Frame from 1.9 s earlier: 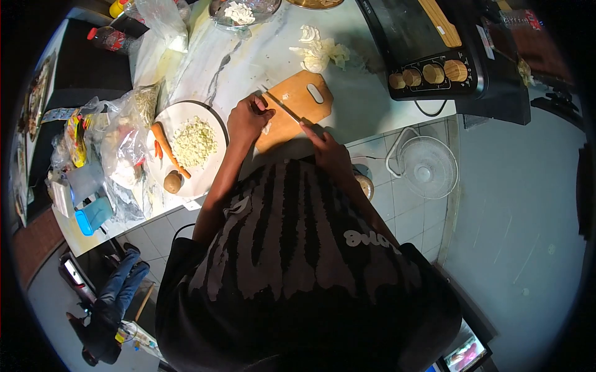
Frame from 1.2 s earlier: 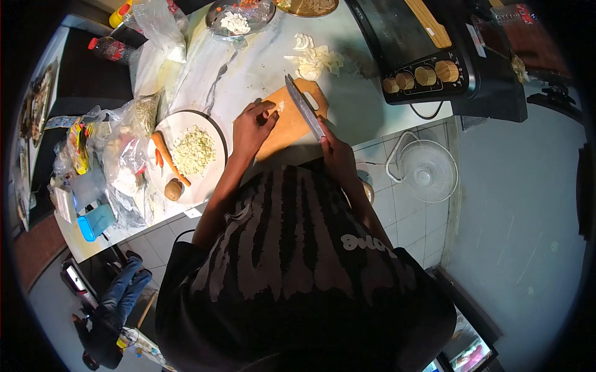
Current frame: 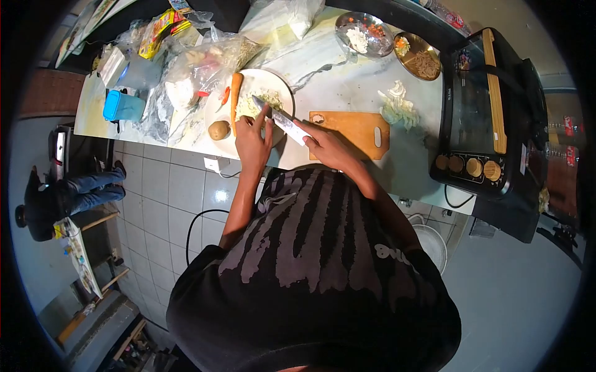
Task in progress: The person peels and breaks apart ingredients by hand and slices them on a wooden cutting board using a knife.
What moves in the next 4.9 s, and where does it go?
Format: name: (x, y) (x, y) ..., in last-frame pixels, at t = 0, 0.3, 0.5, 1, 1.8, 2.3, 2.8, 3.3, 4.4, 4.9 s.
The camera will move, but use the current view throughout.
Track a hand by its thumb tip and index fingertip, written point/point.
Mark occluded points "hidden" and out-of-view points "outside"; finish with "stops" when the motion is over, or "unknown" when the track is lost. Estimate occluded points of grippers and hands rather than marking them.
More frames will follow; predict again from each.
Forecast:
large kitchen knife: (287, 125) (305, 121) (363, 111) (381, 143) (368, 110) (370, 110) (369, 113) (362, 109) (356, 142) (355, 142)
small pale cabbage piece: (326, 140) (326, 140) (326, 140) (339, 138) (340, 134) (341, 133) (342, 135) (341, 133) (346, 133) (346, 131)
left hand: (269, 120)/(264, 105) (270, 118)/(255, 105) (317, 134)/(315, 120) (336, 140)/(338, 136) (337, 135)/(337, 133) (338, 136)/(334, 134) (337, 134)/(336, 131) (337, 136)/(340, 131) (338, 139)/(347, 135) (336, 141)/(347, 132)
right hand: (304, 136)/(296, 120) (324, 141)/(317, 121) (367, 139)/(369, 122) (377, 166)/(379, 155) (343, 133)/(361, 132) (342, 133)/(356, 130) (346, 136)/(361, 135) (345, 129)/(359, 130) (362, 179)/(363, 158) (363, 182)/(362, 159)

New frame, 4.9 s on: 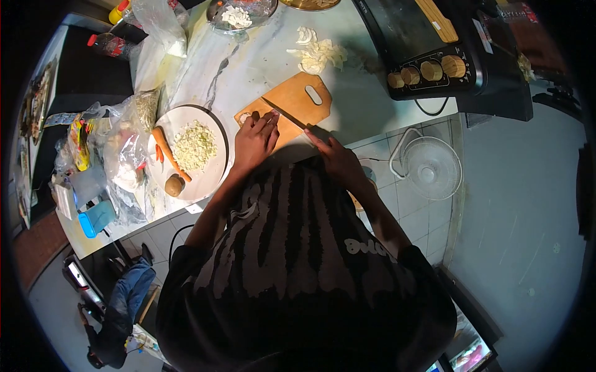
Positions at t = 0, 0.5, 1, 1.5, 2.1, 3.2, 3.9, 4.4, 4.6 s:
large kitchen knife: (291, 117) (288, 118) (295, 111) (300, 104) (292, 108) (288, 110) (304, 116) (309, 110) (308, 108)
left hand: (273, 127)/(277, 113) (272, 127)/(277, 113) (275, 122)/(275, 108) (280, 102)/(276, 98) (279, 104)/(276, 98) (276, 100)/(265, 100) (281, 102)/(278, 98) (280, 94)/(276, 94) (283, 95)/(279, 94)
right hand: (323, 150)/(308, 128) (325, 150)/(306, 126) (328, 139)/(312, 119) (326, 136)/(317, 114) (314, 142)/(306, 119) (312, 148)/(302, 121) (319, 141)/(313, 125) (326, 130)/(315, 118) (325, 130)/(314, 118)

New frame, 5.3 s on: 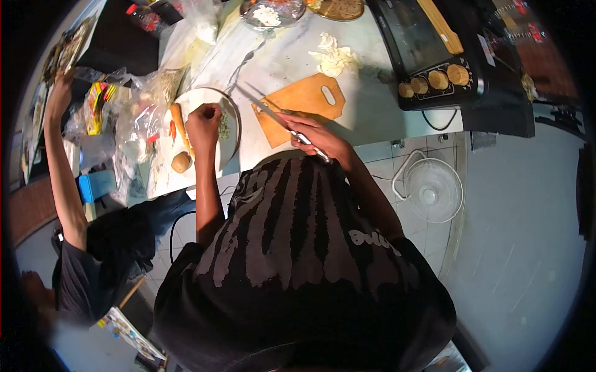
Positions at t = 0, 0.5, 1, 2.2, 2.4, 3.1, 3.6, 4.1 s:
large kitchen knife: (272, 115) (225, 124) (313, 81) (307, 66) (307, 65) (302, 82) (314, 95) (310, 107)
small pale cabbage piece: (284, 113) (284, 113) (284, 113) (294, 100) (293, 102) (296, 99) (296, 106) (293, 103)
left hand: (218, 107)/(216, 104) (198, 123)/(192, 124) (258, 112)/(253, 92) (290, 98)/(293, 98) (287, 100)/(289, 100) (292, 97)/(293, 92) (294, 115)/(298, 103) (298, 118)/(296, 103)
right hand: (290, 123)/(278, 115) (247, 126)/(232, 112) (325, 110)/(322, 90) (295, 98)/(304, 89) (296, 97)/(304, 88) (301, 106)/(308, 99) (332, 116)/(327, 97) (341, 136)/(328, 117)

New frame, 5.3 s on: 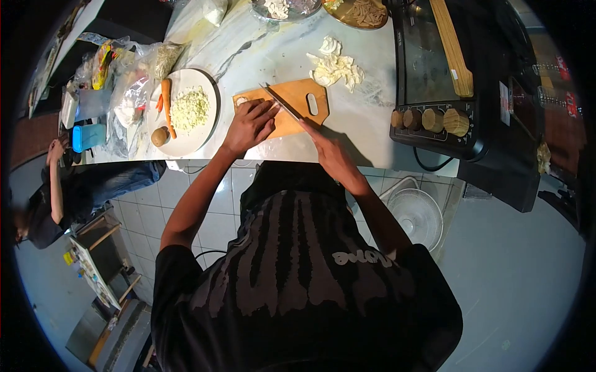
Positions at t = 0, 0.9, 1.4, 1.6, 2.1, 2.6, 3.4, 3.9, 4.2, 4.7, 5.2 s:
large kitchen knife: (287, 108) (290, 109) (301, 100) (303, 99) (294, 109) stops
left hand: (271, 119)/(278, 104) (269, 120)/(274, 105) (281, 104)/(280, 95) (287, 102)/(287, 95) (285, 102)/(285, 98) (282, 102)/(285, 98) (281, 102)/(280, 96) (281, 103)/(280, 96) (281, 105)/(287, 98) stops
right hand: (316, 141)/(305, 116) (321, 146)/(309, 122) (324, 139)/(318, 117) (324, 139)/(318, 118) (308, 150)/(306, 130) (307, 149)/(304, 128) (303, 150)/(302, 126) stops

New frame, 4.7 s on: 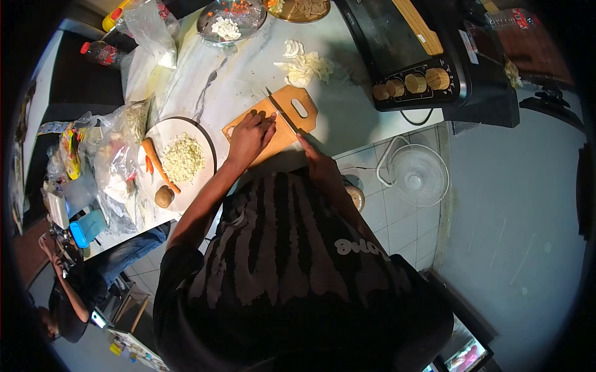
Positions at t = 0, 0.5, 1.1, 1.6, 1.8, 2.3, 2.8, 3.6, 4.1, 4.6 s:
large kitchen knife: (285, 115) (281, 117) (298, 117) (292, 124) (255, 133) (217, 157) (312, 95) (263, 85) (216, 112) (274, 130)
left hand: (273, 124)/(274, 112) (272, 124)/(273, 115) (274, 114)/(272, 106) (277, 111)/(274, 106) (231, 116)/(229, 111) (184, 169)/(157, 172) (252, 113)/(238, 96) (181, 164)/(173, 159) (221, 165)/(214, 160) (263, 141)/(263, 131)
right hand: (308, 151)/(300, 131) (307, 153)/(297, 133) (317, 145)/(310, 128) (312, 149)/(304, 129) (279, 149)/(265, 130) (244, 159)/(226, 148) (311, 129)/(317, 121) (281, 107)/(285, 96) (235, 140)/(235, 125) (306, 166)/(293, 144)

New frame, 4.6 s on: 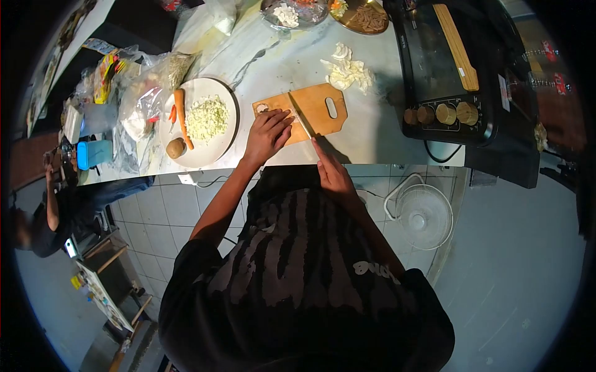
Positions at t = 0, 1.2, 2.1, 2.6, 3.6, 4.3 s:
small pale cabbage piece: (291, 114) (291, 115) hidden hidden (276, 109) (282, 122)
left hand: (288, 126)/(291, 116) (288, 126)/(293, 115) (320, 83)/(322, 61) (294, 78)/(294, 64) (270, 111)/(274, 104) (282, 127)/(278, 117)

